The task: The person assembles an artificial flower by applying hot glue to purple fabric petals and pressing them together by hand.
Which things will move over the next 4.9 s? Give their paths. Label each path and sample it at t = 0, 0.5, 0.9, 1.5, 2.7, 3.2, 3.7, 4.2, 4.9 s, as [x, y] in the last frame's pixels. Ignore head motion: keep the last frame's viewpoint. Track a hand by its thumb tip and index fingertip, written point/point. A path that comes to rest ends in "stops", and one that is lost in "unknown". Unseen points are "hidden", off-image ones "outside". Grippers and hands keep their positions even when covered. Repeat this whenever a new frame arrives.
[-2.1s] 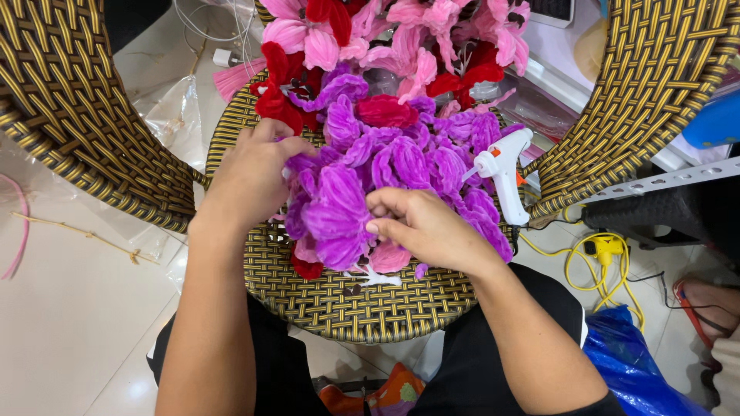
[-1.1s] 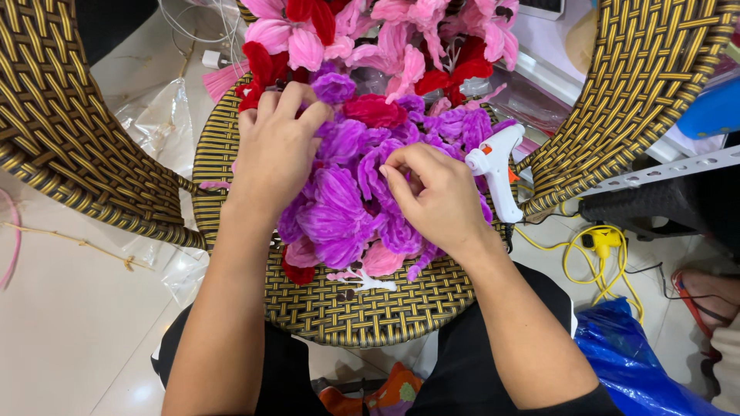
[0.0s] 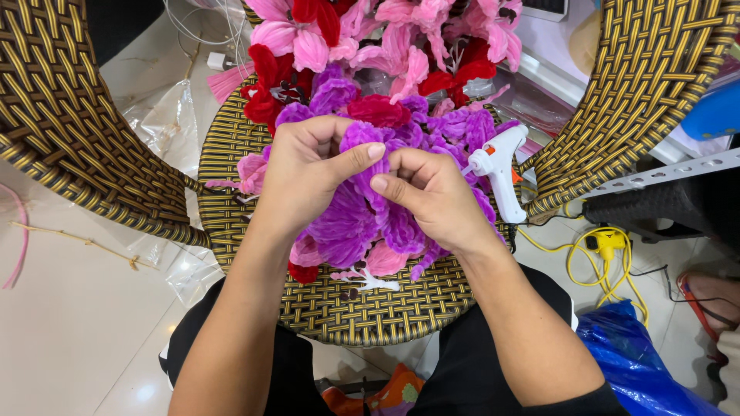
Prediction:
white hot glue gun: [499, 162] [499, 162] [499, 162] [499, 162] [500, 164] [513, 152] [499, 207] [496, 199] [492, 201]
purple fabric petal: [364, 156] [357, 156] [375, 122] [389, 127] [410, 155] [406, 141] [377, 130] [389, 134] [389, 134]
left hand: [382, 150]/[375, 148] [359, 118]/[358, 140] [392, 161]/[386, 149] [393, 158]/[393, 152] [399, 193]/[400, 174] [403, 176]/[409, 129] [369, 143]/[364, 113] [381, 150]/[378, 121] [381, 150]/[378, 121]
right hand: [372, 179]/[387, 190] [363, 197]/[365, 204] [381, 168]/[376, 179] [391, 178]/[399, 189] [513, 142]/[520, 152] [503, 186]/[513, 161] [469, 212]/[478, 200] [466, 203]/[479, 197] [467, 205]/[478, 205]

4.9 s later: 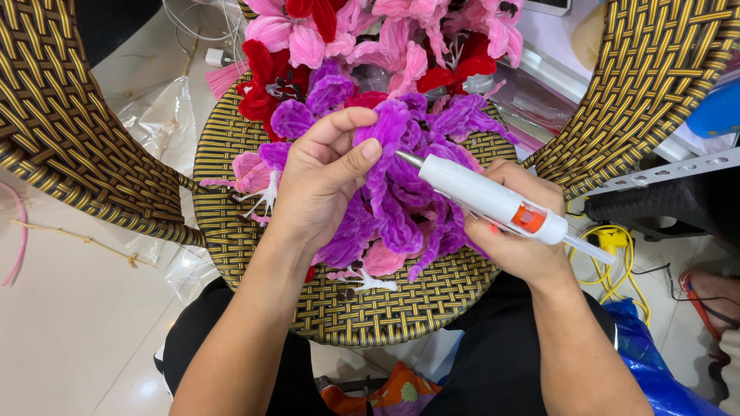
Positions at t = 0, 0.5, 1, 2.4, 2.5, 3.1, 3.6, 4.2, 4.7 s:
white hot glue gun: [490, 200] [488, 201] [483, 206] [548, 141] [536, 147] [482, 152] [483, 146] stops
purple fabric petal: [385, 132] [385, 132] [383, 132] [344, 109] [330, 100] [306, 93] [280, 87] [256, 78] [251, 76]
purple fabric petal: [291, 119] [291, 119] [291, 119] [291, 119] [291, 119] [291, 119] [291, 119] [291, 119] [360, 93]
left hand: [376, 148]/[373, 118] [376, 150]/[371, 118] [376, 150]/[371, 118] [341, 129]/[330, 97] [327, 121]/[315, 91] [305, 109]/[290, 80] [281, 102]/[264, 77] [253, 94]/[234, 69] [249, 90]/[230, 66]
right hand: [465, 204]/[476, 204] [468, 208]/[477, 206] [470, 219]/[474, 215] [519, 161]/[532, 148] [519, 182]/[533, 154] [500, 170]/[507, 134] [359, 130]/[363, 118] [314, 87]/[294, 74] [364, 89]/[348, 79]

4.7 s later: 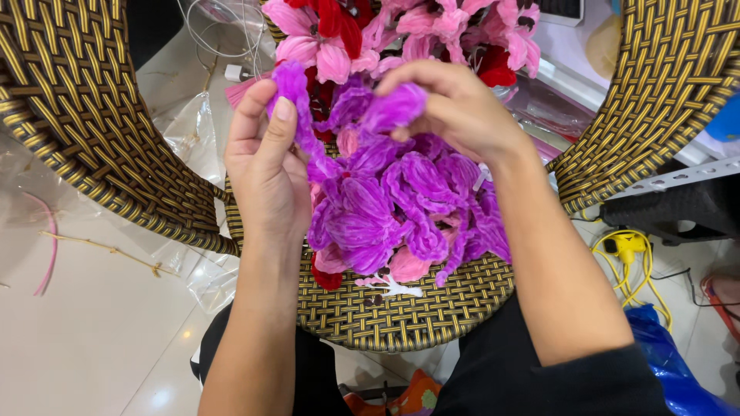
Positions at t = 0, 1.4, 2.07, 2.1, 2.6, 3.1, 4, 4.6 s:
purple fabric petal: [291, 95] [360, 112] [390, 124] [391, 124] [409, 132] [407, 133] [416, 134] [422, 127]
purple fabric petal: hidden [491, 212] [481, 194] [479, 187] [467, 139] [463, 141] [461, 144] [467, 146]
purple fabric petal: [394, 109] [423, 155] [423, 155] [423, 155] hidden hidden hidden hidden
left hand: [290, 108]/[271, 86] [371, 142]/[348, 92] [403, 163]/[382, 105] [406, 164]/[384, 105] [422, 176]/[398, 111] [424, 177]/[396, 115] [428, 182]/[395, 108] [420, 171]/[423, 191]
right hand: [394, 104]/[379, 95] [479, 210]/[488, 215] [495, 227]/[509, 190] [491, 221]/[507, 176] [457, 174]/[463, 146] [451, 175]/[457, 146] [445, 179]/[453, 156] [443, 174]/[453, 154]

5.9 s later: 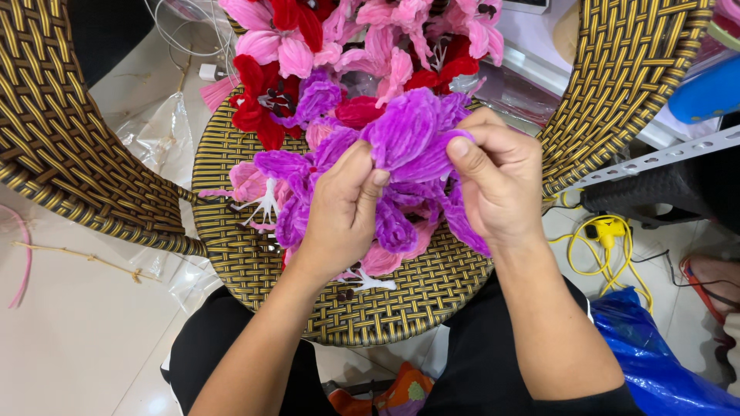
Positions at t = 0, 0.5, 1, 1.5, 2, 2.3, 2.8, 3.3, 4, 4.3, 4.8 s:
white hot glue gun: [464, 141] [464, 141] [464, 141] [464, 141] [464, 141] [464, 141] [475, 151] [483, 125] [475, 149] [530, 121] [543, 138]
purple fabric petal: [404, 127] [405, 127] [409, 131] [377, 107] [381, 116] [377, 122] [333, 105] [391, 152] [334, 171] [319, 166] [313, 173]
purple fabric petal: [432, 159] [430, 161] [433, 163] [413, 126] [420, 129] [422, 124] [381, 94] [445, 139] [371, 157] [354, 147] [337, 140]
left hand: [380, 167]/[380, 191] [387, 162]/[388, 190] [384, 167]/[396, 191] [362, 150]/[378, 172] [376, 158]/[391, 184] [386, 164]/[385, 195] [361, 146]/[370, 139] [426, 196]/[426, 171] [371, 179]/[361, 124] [351, 167]/[343, 116] [326, 151]/[329, 113]
right hand: [454, 140]/[444, 144] [461, 138]/[436, 150] [469, 127]/[436, 141] [390, 161]/[399, 135] [392, 163]/[403, 150] [411, 158]/[412, 159] [476, 184]/[488, 151] [436, 177]/[431, 159] [477, 183]/[493, 153] [527, 160]/[533, 139] [511, 168]/[500, 161]

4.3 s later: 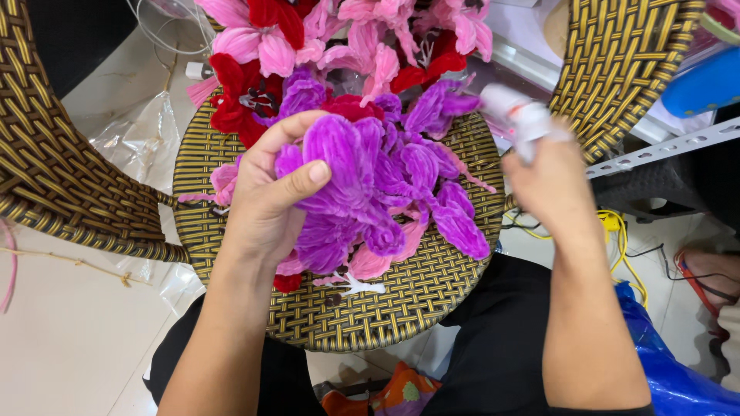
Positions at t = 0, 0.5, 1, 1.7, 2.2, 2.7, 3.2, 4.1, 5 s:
white hot glue gun: [519, 118] [529, 137] [477, 193] [472, 196] [467, 200] [459, 206] [456, 211] [530, 139] [477, 170]
purple fabric petal: [296, 170] [290, 178] [297, 185] [299, 187] [298, 187] [298, 191] [296, 191] [284, 186] [281, 190]
purple fabric petal: [333, 150] [314, 142] [326, 151] [329, 153] [326, 151] [326, 153] [322, 153] [310, 145] [306, 149]
left hand: [329, 171]/[321, 117] [302, 155]/[306, 114] [311, 160]/[312, 118] [314, 161]/[312, 121] [310, 159]/[311, 119] [309, 158]/[310, 121] [306, 157]/[307, 122] [293, 149]/[298, 114] [289, 154]/[290, 120]
right hand: [517, 158]/[523, 136] [496, 169]/[486, 162] [436, 220]/[434, 178] [437, 226]/[437, 179] [431, 226]/[428, 191] [427, 229]/[445, 230] [428, 236]/[442, 235] [490, 162]/[496, 174] [433, 158]/[423, 133]

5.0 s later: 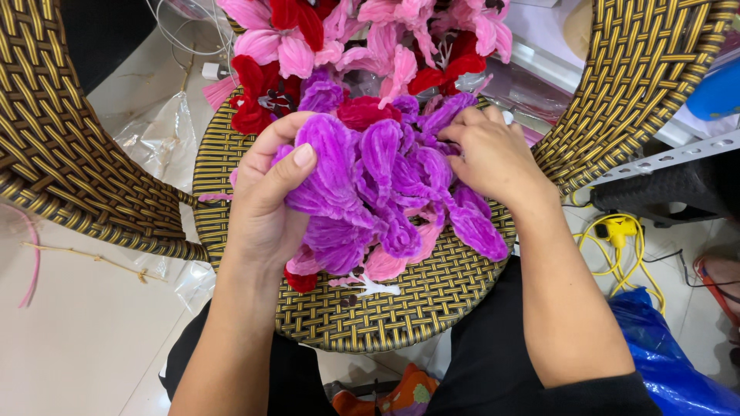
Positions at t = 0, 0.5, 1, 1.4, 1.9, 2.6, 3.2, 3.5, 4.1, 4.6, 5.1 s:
purple fabric petal: [303, 191] [307, 190] [303, 189] [321, 188] [323, 190] hidden hidden hidden hidden hidden hidden
purple fabric petal: [328, 150] [334, 151] [330, 149] [354, 165] [350, 163] hidden hidden hidden hidden hidden hidden
purple fabric petal: [450, 114] [453, 124] [470, 84] [433, 124] [435, 130] [408, 167] [397, 184] [380, 191] [380, 185] [380, 191] [386, 164]
left hand: [312, 155]/[312, 121] [320, 155]/[319, 121] [317, 153]/[317, 121] [349, 157]/[347, 132] [341, 135]/[343, 127] [398, 169]/[396, 136] [363, 190]/[389, 140] [396, 184]/[395, 174] [398, 172]/[384, 171] [398, 174]/[379, 178] [391, 182]/[392, 188]
right hand: [450, 159]/[439, 134] [456, 120]/[464, 109] [469, 106]/[478, 105] [434, 151]/[438, 133] [434, 149]/[438, 136] [428, 193]/[426, 176] [430, 209]/[415, 185] [416, 199]/[384, 212] [384, 198]/[395, 210] [383, 213]/[398, 228] [432, 171]/[391, 197]

